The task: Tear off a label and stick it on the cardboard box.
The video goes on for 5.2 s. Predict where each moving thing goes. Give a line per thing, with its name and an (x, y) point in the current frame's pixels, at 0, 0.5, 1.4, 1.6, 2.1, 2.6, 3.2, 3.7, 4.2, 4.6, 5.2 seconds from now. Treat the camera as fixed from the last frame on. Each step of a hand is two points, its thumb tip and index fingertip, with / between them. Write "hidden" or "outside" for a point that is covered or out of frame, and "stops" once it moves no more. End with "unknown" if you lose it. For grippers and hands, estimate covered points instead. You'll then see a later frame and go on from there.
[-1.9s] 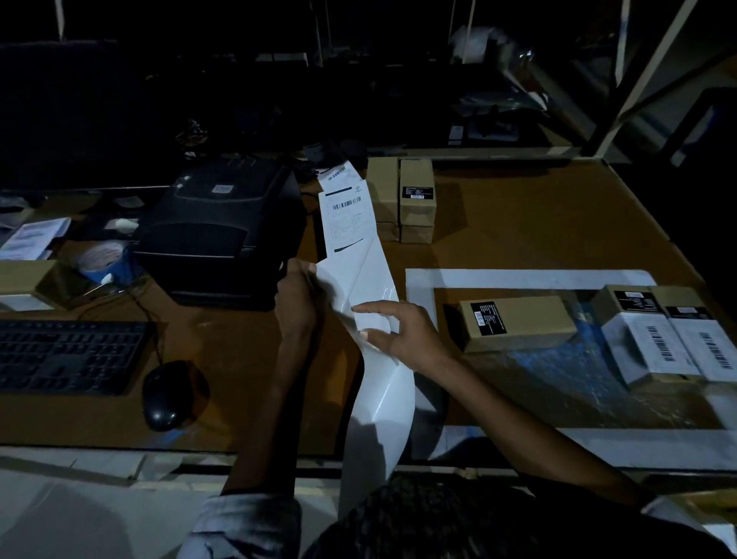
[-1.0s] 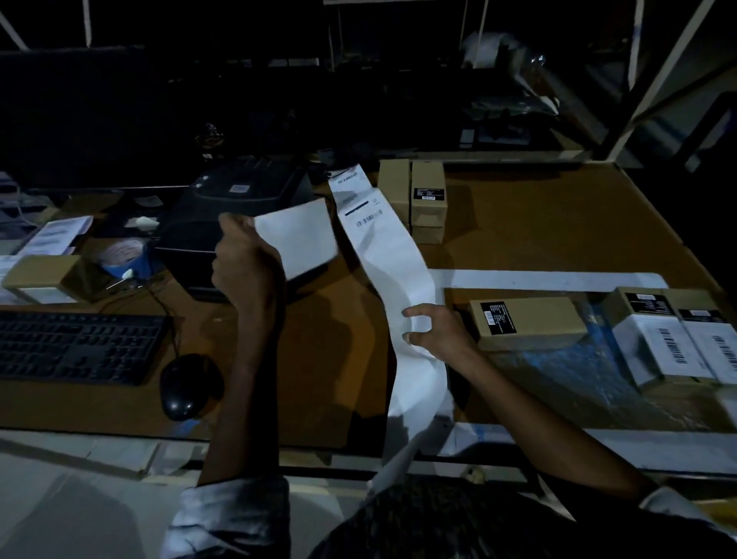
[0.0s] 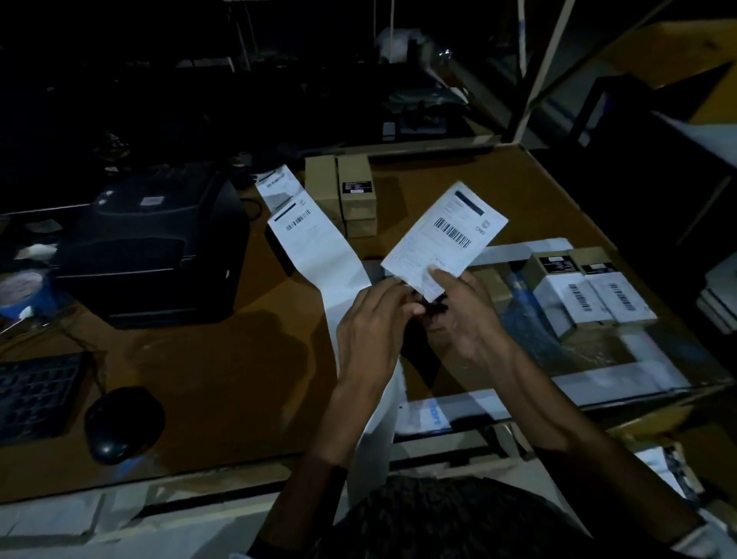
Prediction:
white barcode shipping label: (446, 241) (450, 298) (509, 300) (496, 294) (486, 296) (484, 298) stops
left hand: (409, 301)/(403, 289) (407, 284)/(415, 282) (499, 256)/(491, 265) (491, 251)/(481, 259) (474, 260)/(464, 269) (472, 261)/(464, 266) (474, 264)/(463, 269) (473, 263)/(465, 268) (473, 264)/(461, 268) (467, 268)/(454, 271) (480, 276)/(451, 250)
right hand: (429, 271)/(427, 263) (453, 328)/(451, 321) (513, 318)/(510, 323) (503, 311)/(499, 318) (494, 309)/(497, 310) (493, 313)/(500, 312) (491, 314)/(500, 314) (490, 312)/(495, 312) (490, 312)/(499, 311) (488, 313)/(498, 313) (506, 306)/(508, 314)

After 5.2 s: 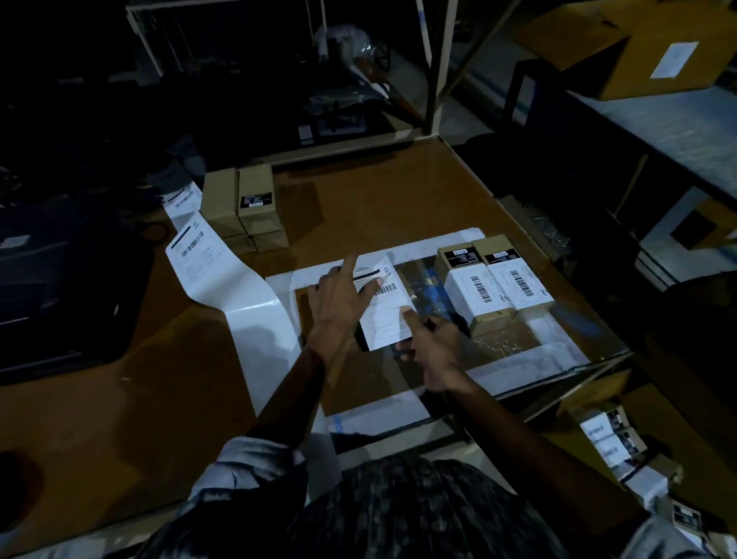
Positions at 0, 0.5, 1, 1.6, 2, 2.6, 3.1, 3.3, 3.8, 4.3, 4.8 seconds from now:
white barcode shipping label: (385, 303) (385, 305) (373, 292) (380, 303) (378, 305) (385, 305) stops
left hand: (383, 279)/(356, 255) (376, 277)/(339, 255) (356, 279)/(338, 257) (348, 280)/(331, 258) (340, 280)/(331, 258) (363, 279)/(351, 264) (361, 279)/(353, 275) (362, 280)/(351, 280) (354, 282)/(350, 281) (352, 280)/(344, 277) (362, 283)/(359, 275)
right hand: (405, 308)/(409, 316) (409, 291)/(421, 291) (354, 307)/(360, 274) (387, 292)/(400, 263) (385, 286)/(395, 259) (386, 279)/(370, 262) (378, 275)/(368, 276) (379, 270)/(387, 278) (393, 275)/(380, 273) (391, 276)/(383, 269) (385, 290)/(379, 271)

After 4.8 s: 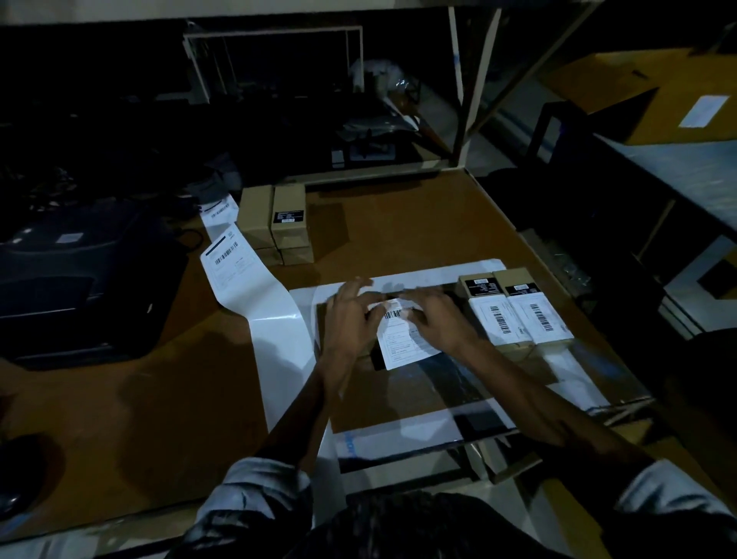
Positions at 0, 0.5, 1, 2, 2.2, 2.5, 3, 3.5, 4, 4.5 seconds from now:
white barcode shipping label: (403, 330) (402, 322) (392, 271) (385, 281) (387, 291) (388, 293) (389, 291) (389, 291) (384, 289) (380, 287)
small cardboard box with black sticker: (386, 323) (388, 316) (381, 285) (378, 294) (379, 297) (382, 297) (381, 298) (380, 298) (374, 294) (367, 295)
left hand: (383, 304)/(380, 295) (383, 317)/(367, 287) (369, 264)/(372, 260) (370, 315)/(384, 283) (369, 316)/(382, 286) (372, 314)/(381, 284) (376, 311)/(379, 295) (370, 325)/(362, 315) (374, 320)/(357, 273) (370, 317)/(354, 267)
right hand: (405, 312)/(400, 293) (409, 298)/(402, 289) (432, 245)/(397, 266) (402, 314)/(393, 281) (401, 316)/(393, 287) (402, 315)/(395, 287) (400, 315)/(399, 297) (408, 317)/(405, 287) (378, 313)/(386, 278) (375, 288)/(388, 269)

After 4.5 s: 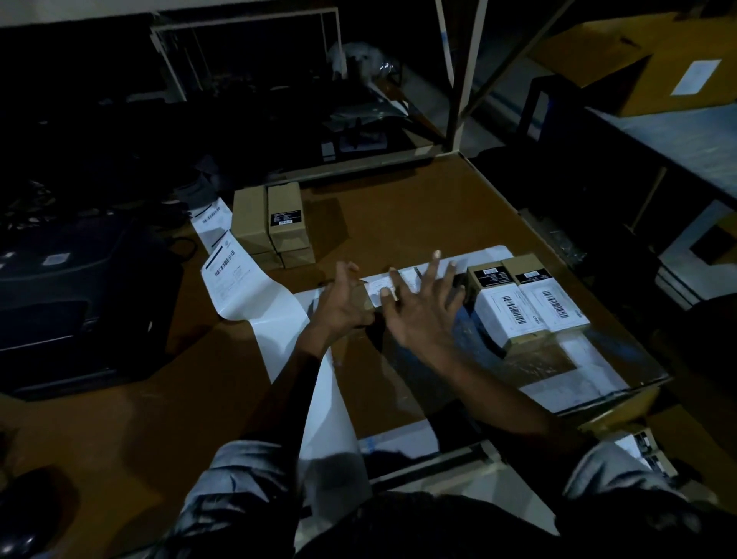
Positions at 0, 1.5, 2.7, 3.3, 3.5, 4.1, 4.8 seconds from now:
long white label backing strip: (280, 340) (280, 340) (280, 340) (280, 340) (280, 340) (280, 340) (305, 349)
white barcode shipping label: (389, 286) (394, 285) (391, 285) (410, 312) (429, 311) (509, 296) (469, 321)
small cardboard box with black sticker: (380, 297) (388, 294) (385, 296) (406, 310) (424, 311) (509, 296) (472, 313)
left hand: (381, 317)/(360, 267) (387, 301)/(372, 282) (386, 307)/(377, 281) (396, 330)/(398, 294) (405, 318)/(416, 283) (449, 334)/(430, 308) (470, 315)/(463, 302)
right hand: (385, 288)/(396, 266) (417, 293)/(417, 272) (394, 297)/(420, 269) (430, 304)/(444, 291) (444, 318)/(459, 284) (511, 320)/(550, 307) (481, 367)/(497, 342)

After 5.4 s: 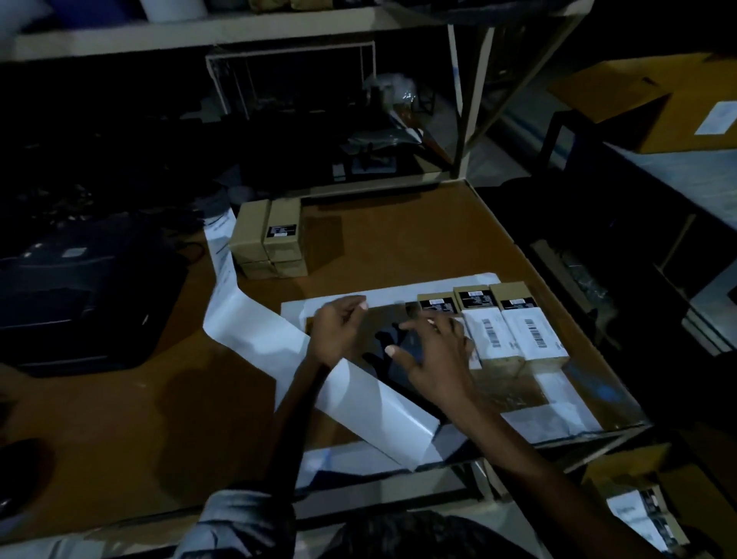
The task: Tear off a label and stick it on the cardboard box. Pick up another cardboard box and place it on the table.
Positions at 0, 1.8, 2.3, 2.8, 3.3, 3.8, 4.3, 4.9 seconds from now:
long white label backing strip: (276, 346) (290, 360) (262, 364) (232, 368) (232, 368) (232, 368) (230, 353) (225, 403)
small cardboard box with black sticker: (283, 228) (336, 261) (329, 337) (317, 351) (323, 357) (331, 361) stops
white barcode shipping label: (220, 286) (220, 286) (220, 286) (220, 286) (220, 286) (220, 286) (220, 286) (210, 336)
left hand: (364, 304)/(368, 301) (341, 377)/(307, 330) unknown
right hand: (391, 347)/(402, 329) (336, 285)/(348, 286) (346, 358)/(351, 349) (317, 370)/(323, 384) (339, 335)/(356, 334) (353, 357)/(391, 347) (209, 319)/(239, 329) (210, 368)/(224, 350)

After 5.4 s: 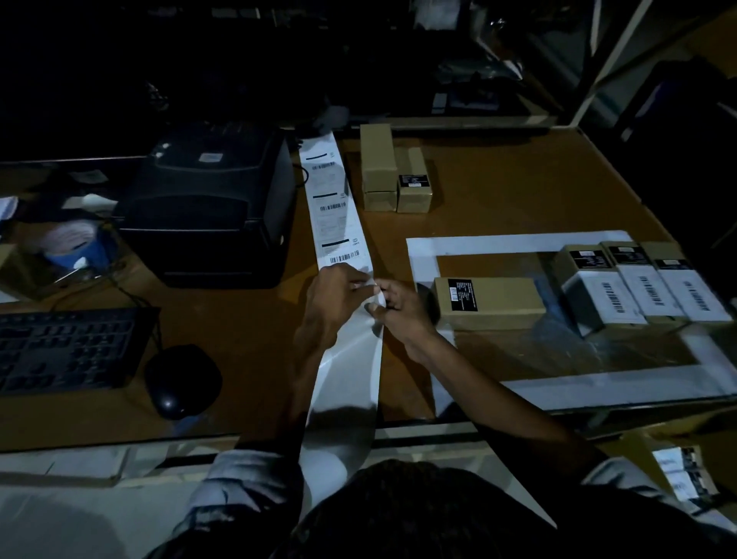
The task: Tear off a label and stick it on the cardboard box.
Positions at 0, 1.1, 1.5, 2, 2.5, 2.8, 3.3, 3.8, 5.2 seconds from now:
long white label backing strip: (355, 328) (357, 332) (357, 327) (351, 319) (364, 311) (375, 305) (389, 298) (383, 288) (403, 285)
white barcode shipping label: (344, 263) (349, 270) (346, 263) (339, 252) (338, 249) (334, 238) (305, 206) (309, 162) (508, 229)
left hand: (374, 286)/(367, 277) (366, 285)/(367, 285) (349, 272)/(353, 279) (323, 249)/(324, 246) (321, 233)/(317, 234) (307, 219)/(307, 221) (265, 168)/(260, 159) (302, 143)/(298, 152) (504, 263)/(507, 246)
right hand: (371, 307)/(370, 284) (376, 311)/(374, 285) (378, 309)/(378, 280) (362, 287)/(351, 278) (361, 308)/(350, 276) (375, 307)/(361, 272) (392, 311)/(380, 279) (371, 269)/(372, 271) (524, 238)/(508, 228)

